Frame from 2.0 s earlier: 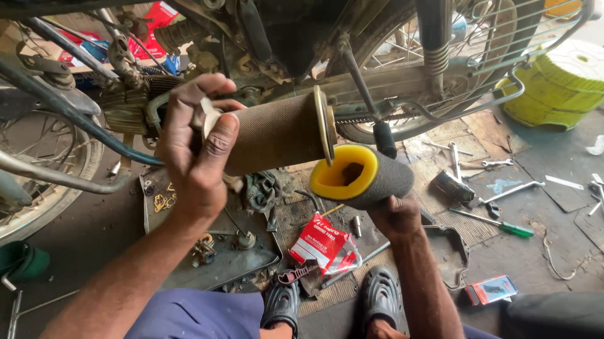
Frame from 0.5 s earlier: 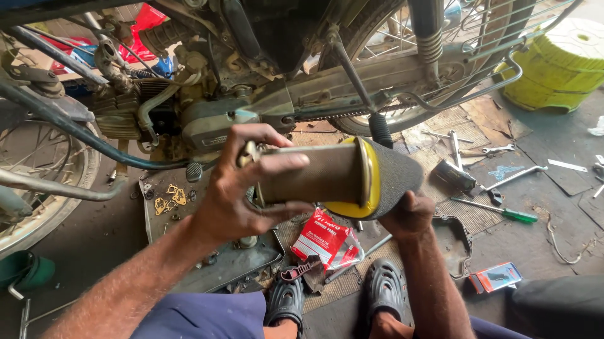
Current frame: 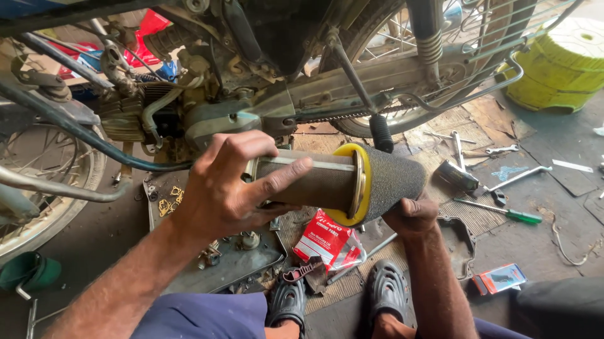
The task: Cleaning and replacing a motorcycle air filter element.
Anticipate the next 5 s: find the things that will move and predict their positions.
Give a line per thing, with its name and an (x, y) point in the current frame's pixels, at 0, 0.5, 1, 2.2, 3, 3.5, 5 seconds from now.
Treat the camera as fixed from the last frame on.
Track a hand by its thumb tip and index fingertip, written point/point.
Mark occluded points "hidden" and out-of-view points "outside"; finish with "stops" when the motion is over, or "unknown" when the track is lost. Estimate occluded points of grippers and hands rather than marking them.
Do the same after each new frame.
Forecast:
grey and yellow foam filter sleeve: (382, 184) (384, 179) (374, 178) (361, 191) (350, 189) (356, 183) (341, 166)
metal mesh filter core: (307, 180) (310, 179) (301, 168) (277, 181) (273, 168) (280, 171) (265, 160)
left hand: (303, 208)/(309, 163) (276, 185)/(309, 149) (266, 163)/(312, 149) (301, 184)/(314, 169) (300, 165)/(315, 150) (307, 183)/(322, 161) (284, 158)/(290, 131)
right hand: (406, 202)/(385, 166) (392, 204)/(379, 168) (399, 190)/(382, 169) (401, 223)/(369, 187) (364, 222)/(352, 190) (382, 203)/(364, 172) (381, 187)/(364, 172)

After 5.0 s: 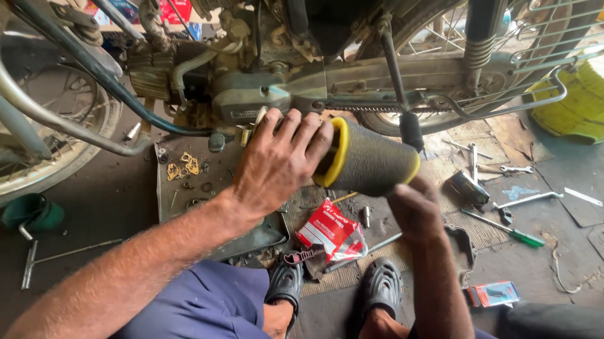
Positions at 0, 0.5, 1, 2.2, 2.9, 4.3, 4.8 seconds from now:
grey and yellow foam filter sleeve: (368, 160) (356, 247) (348, 222) (278, 149) (302, 98) (301, 154) (287, 160)
metal mesh filter core: (293, 141) (346, 167) (342, 164) (289, 178) (287, 149) (346, 172) (343, 164)
left hand: (311, 143)/(324, 116) (343, 173)/(372, 176) (327, 168)/(333, 154) (256, 126)/(257, 134) (272, 106)/(264, 50) (300, 159)/(286, 141) (283, 184)/(276, 157)
right hand: (403, 189)/(387, 170) (403, 191)/(366, 143) (367, 181)/(343, 178) (301, 154)/(293, 153) (276, 157)/(285, 138) (372, 152)/(387, 108) (366, 153)/(362, 135)

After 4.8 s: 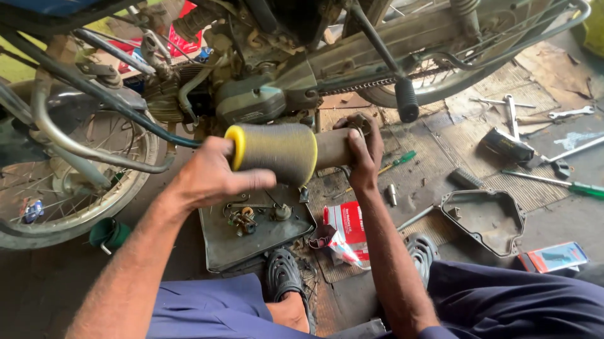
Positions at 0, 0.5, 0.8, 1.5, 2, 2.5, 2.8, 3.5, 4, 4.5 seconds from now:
grey and yellow foam filter sleeve: (272, 154) (278, 159) (283, 144) (278, 139) (280, 153) (281, 154) (279, 161) (269, 156) (268, 159) (270, 146)
metal mesh filter core: (335, 149) (338, 153) (346, 146) (344, 140) (343, 144) (340, 148) (332, 152) (333, 144) stops
left hand: (268, 176)/(264, 153) (277, 197)/(275, 162) (283, 180)/(264, 167) (232, 143)/(248, 139) (242, 177)/(264, 168) (246, 169)/(263, 161) (247, 162)/(254, 162) (272, 182)/(266, 185) (256, 163)/(250, 172) (269, 172)/(276, 163)
right hand: (353, 135)/(350, 118) (356, 141)/(353, 127) (362, 135)/(355, 124) (361, 130)/(350, 112) (360, 139)/(353, 117) (354, 141)/(342, 120) (343, 146)/(328, 129) (343, 125)/(327, 121) (333, 133)/(335, 119) (340, 135)/(347, 125)

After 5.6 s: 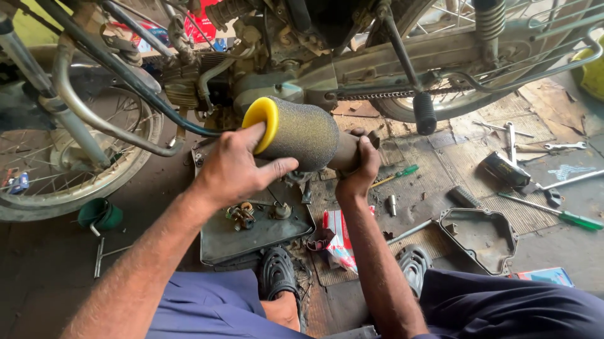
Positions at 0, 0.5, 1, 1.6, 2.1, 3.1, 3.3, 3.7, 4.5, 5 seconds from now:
grey and yellow foam filter sleeve: (293, 133) (294, 124) (253, 120) (310, 186) (313, 202) (302, 207) stops
metal mesh filter core: (346, 153) (337, 157) (314, 113) (349, 139) (332, 147) (321, 149) (321, 150) (319, 147) (324, 148) (324, 148)
left hand: (295, 162)/(281, 136) (292, 152)/(274, 128) (240, 118)/(247, 113) (303, 175)/(319, 157) (301, 196)/(309, 176) (303, 204)/(292, 175) (299, 200)/(290, 171) (306, 207)/(301, 179) (306, 189)/(291, 166) (310, 178)/(307, 162)
right hand: (367, 142)/(356, 132) (358, 141)/(343, 140) (333, 151)/(346, 103) (347, 156)/(346, 130) (334, 152)/(333, 135) (322, 149)/(317, 143) (328, 148)/(320, 142) (307, 152)/(326, 123) (313, 152)/(330, 122) (327, 148)/(316, 142)

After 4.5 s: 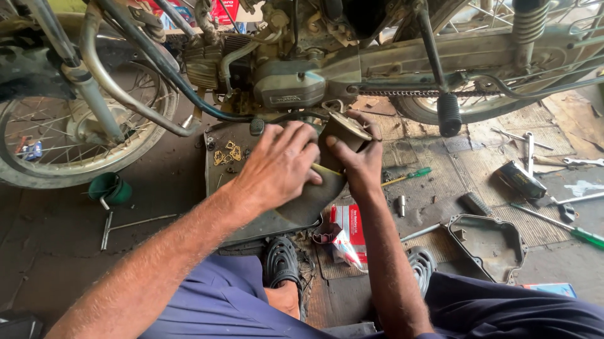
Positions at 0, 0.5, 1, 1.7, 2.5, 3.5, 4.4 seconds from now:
grey and yellow foam filter sleeve: (311, 196) (312, 197) (341, 194) (310, 196) (309, 194) (315, 189) (314, 187)
metal mesh filter core: (342, 139) (341, 139) (345, 132) (331, 143) (326, 140) (329, 132) (333, 134)
left hand: (320, 180)/(307, 155) (327, 169)/(324, 152) (331, 180)/(325, 159) (315, 190)/(303, 162) (322, 169)/(305, 154) (334, 187)/(319, 151) (325, 174)/(314, 153)
right hand: (331, 143)/(350, 113) (345, 139)/(332, 133) (371, 132)/(332, 143) (339, 132)/(353, 108) (326, 141)/(324, 114) (338, 135)/(332, 131) (338, 139)/(333, 133)

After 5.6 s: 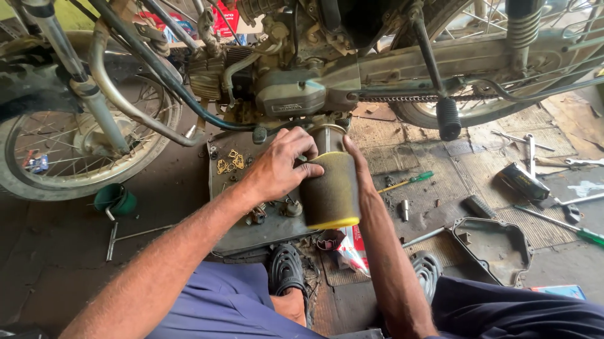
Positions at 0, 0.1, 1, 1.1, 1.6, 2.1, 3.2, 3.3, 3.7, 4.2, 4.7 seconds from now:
grey and yellow foam filter sleeve: (330, 190) (324, 188) (318, 183) (318, 184) (317, 186) (312, 185) (319, 176) (317, 177) (315, 182) (324, 180) (320, 177)
metal mesh filter core: (327, 140) (322, 137) (323, 130) (324, 131) (325, 135) (318, 133) (327, 124) (324, 124) (323, 130) (334, 129) (319, 126)
left hand: (325, 177)/(308, 161) (322, 172)/(308, 159) (322, 164)/(307, 151) (322, 163)/(307, 150) (324, 158)/(310, 144) (316, 149)/(311, 140) (325, 161)/(307, 147) (322, 156)/(305, 146) (320, 154)/(304, 144) (323, 134)/(312, 128) (312, 148)/(299, 138)
right hand: (350, 139)/(321, 149) (343, 138)/(319, 144) (341, 148)/(336, 122) (339, 148)/(338, 124) (340, 143)/(332, 131) (331, 161)/(334, 134) (345, 148)/(325, 140) (345, 148)/(319, 145) (340, 148)/(313, 148) (355, 145)/(324, 136) (346, 145)/(350, 125)

